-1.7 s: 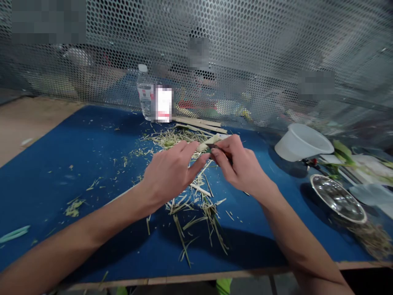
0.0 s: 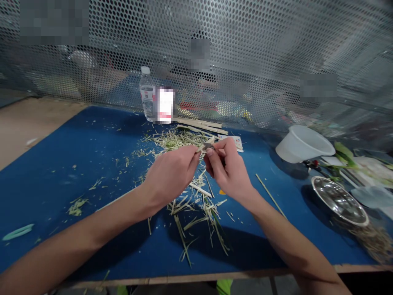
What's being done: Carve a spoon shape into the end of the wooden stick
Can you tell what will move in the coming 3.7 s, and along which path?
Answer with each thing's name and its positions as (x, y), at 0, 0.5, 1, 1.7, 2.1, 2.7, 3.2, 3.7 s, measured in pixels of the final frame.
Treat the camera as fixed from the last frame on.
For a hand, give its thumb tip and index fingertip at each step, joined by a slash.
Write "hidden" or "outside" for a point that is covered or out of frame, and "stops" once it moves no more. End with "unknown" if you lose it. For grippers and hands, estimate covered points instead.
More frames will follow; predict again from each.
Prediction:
pale flat bamboo stick: (201, 151) (135, 186) (139, 176) (201, 143) (171, 188) (169, 195) (159, 207) (162, 208)
yellow and black utility knife: (210, 147) (210, 148) (214, 147) (225, 158) (231, 158) (229, 157) (222, 161) (226, 158)
left hand: (199, 156)/(194, 164) (199, 154)/(193, 165) (199, 154)/(198, 154) (196, 149)/(200, 145) (204, 143)/(214, 153) (205, 148)/(204, 161) (203, 156)/(202, 169) (208, 153)/(202, 171)
right hand: (208, 154)/(214, 157) (208, 154)/(214, 157) (212, 154)/(218, 156) (209, 162)/(215, 159) (236, 150)/(230, 146) (215, 158)/(217, 151) (211, 163)/(209, 157) (217, 158)/(214, 152)

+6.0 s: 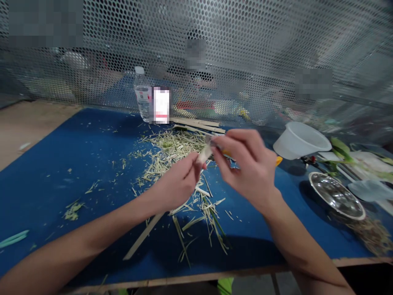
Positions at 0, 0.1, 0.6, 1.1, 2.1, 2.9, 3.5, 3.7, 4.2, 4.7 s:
pale flat bamboo stick: (158, 217) (160, 221) (160, 217) (153, 224) (203, 154) (203, 155) (204, 158) (203, 158) (193, 159) (193, 159)
yellow and black utility knife: (228, 152) (245, 146) (228, 153) (227, 153) (218, 153) (217, 151) (218, 155) (216, 154) (210, 151) (210, 154)
left hand: (204, 163)/(205, 173) (203, 163)/(206, 173) (203, 155)/(205, 164) (205, 158)/(203, 173) (204, 159)/(201, 174) (203, 160)/(204, 173) (202, 164)/(201, 174) (208, 162)/(201, 174) (206, 157)/(205, 165) (206, 159)/(200, 170)
right hand: (218, 152)/(215, 142) (225, 148)/(224, 136) (216, 154)/(214, 142) (214, 154)/(212, 145) (214, 154)/(221, 155) (214, 156)/(220, 155) (215, 158)/(220, 156) (212, 157)/(217, 156) (209, 157)/(212, 156) (208, 157)/(213, 158)

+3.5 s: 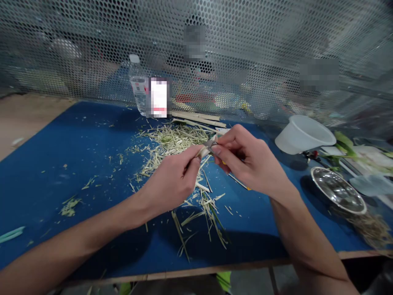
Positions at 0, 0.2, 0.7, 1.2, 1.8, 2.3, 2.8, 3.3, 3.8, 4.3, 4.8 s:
pale flat bamboo stick: (203, 152) (202, 153) (191, 154) (192, 154) (195, 148) (140, 133) (167, 94) (190, 129) (193, 129) (190, 125) (189, 126)
yellow and black utility knife: (218, 150) (216, 148) (209, 145) (209, 149) (218, 149) (217, 149) (204, 155) (192, 163) (192, 169) (191, 166) (190, 166)
left hand: (201, 159)/(200, 169) (207, 157)/(199, 170) (205, 152)/(204, 160) (205, 154)/(199, 166) (201, 151)/(189, 165) (194, 152)/(189, 142) (192, 144)/(194, 150) (191, 170)/(189, 163) (200, 184)/(190, 167) (201, 180)/(189, 166) (201, 179)/(190, 167)
right hand: (214, 152)/(220, 151) (212, 151)/(217, 151) (208, 152)/(212, 151) (207, 152)/(213, 152) (211, 152)/(218, 151) (206, 149)/(215, 154) (197, 155)/(201, 160) (190, 168)/(189, 162) (191, 172)/(192, 169) (189, 169)/(193, 168) (187, 168)/(193, 168)

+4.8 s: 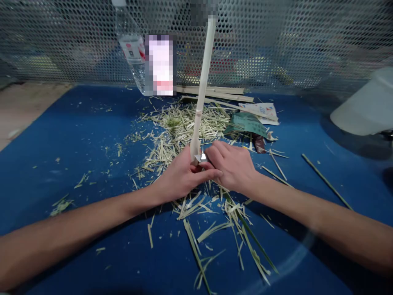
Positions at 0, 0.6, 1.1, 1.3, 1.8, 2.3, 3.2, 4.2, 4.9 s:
pale flat bamboo stick: (202, 90) (206, 87) (206, 88) (206, 85) (220, 90) (209, 91) (190, 94) (200, 98) (201, 98)
yellow and black utility knife: (205, 157) (207, 152) (211, 149) (221, 150) (222, 162) (221, 161) (206, 160) stops
left hand: (225, 177)/(206, 159) (229, 175)/(207, 154) (222, 174)/(202, 156) (222, 179)/(202, 156) (229, 188)/(209, 164) unknown
right hand: (202, 160)/(209, 159) (202, 159)/(207, 155) (209, 154)/(208, 146) (210, 154)/(211, 145) (212, 162)/(209, 159) (211, 164)/(210, 156) (206, 166)/(205, 155) (206, 168)/(205, 161) (205, 166)/(210, 161)

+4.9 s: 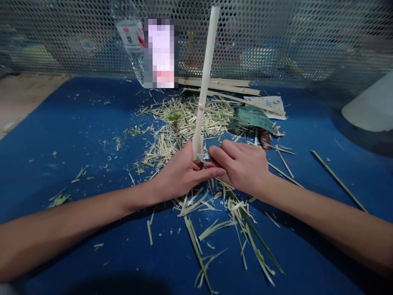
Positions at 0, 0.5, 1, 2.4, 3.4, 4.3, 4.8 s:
pale flat bamboo stick: (204, 85) (204, 82) (202, 81) (203, 84) (200, 86) (202, 86) (225, 62)
yellow and black utility knife: (208, 157) (207, 159) (207, 155) (216, 158) (210, 161) (219, 160) (271, 108)
left hand: (226, 173)/(207, 154) (227, 180)/(203, 154) (226, 174)/(205, 155) (223, 174)/(203, 155) (224, 178)/(204, 156) (224, 171)/(204, 155) (195, 126)/(193, 133)
right hand: (208, 161)/(213, 156) (207, 165)/(212, 160) (206, 163)/(211, 157) (208, 163)/(210, 158) (209, 166)/(211, 162) (212, 161)/(213, 158) (246, 116)/(253, 93)

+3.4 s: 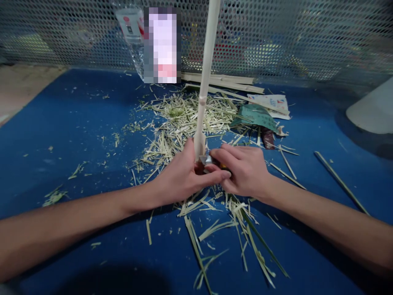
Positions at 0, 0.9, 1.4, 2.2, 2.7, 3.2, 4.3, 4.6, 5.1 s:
pale flat bamboo stick: (205, 80) (207, 80) (235, 53) hidden hidden hidden hidden hidden hidden
yellow and black utility knife: (212, 160) (222, 159) (283, 105) hidden hidden hidden hidden hidden outside
left hand: (227, 178)/(206, 155) (227, 171)/(206, 154) (199, 123)/(196, 131) unknown
right hand: (211, 165)/(213, 161) (214, 160)/(215, 157) (254, 114)/(263, 89) unknown

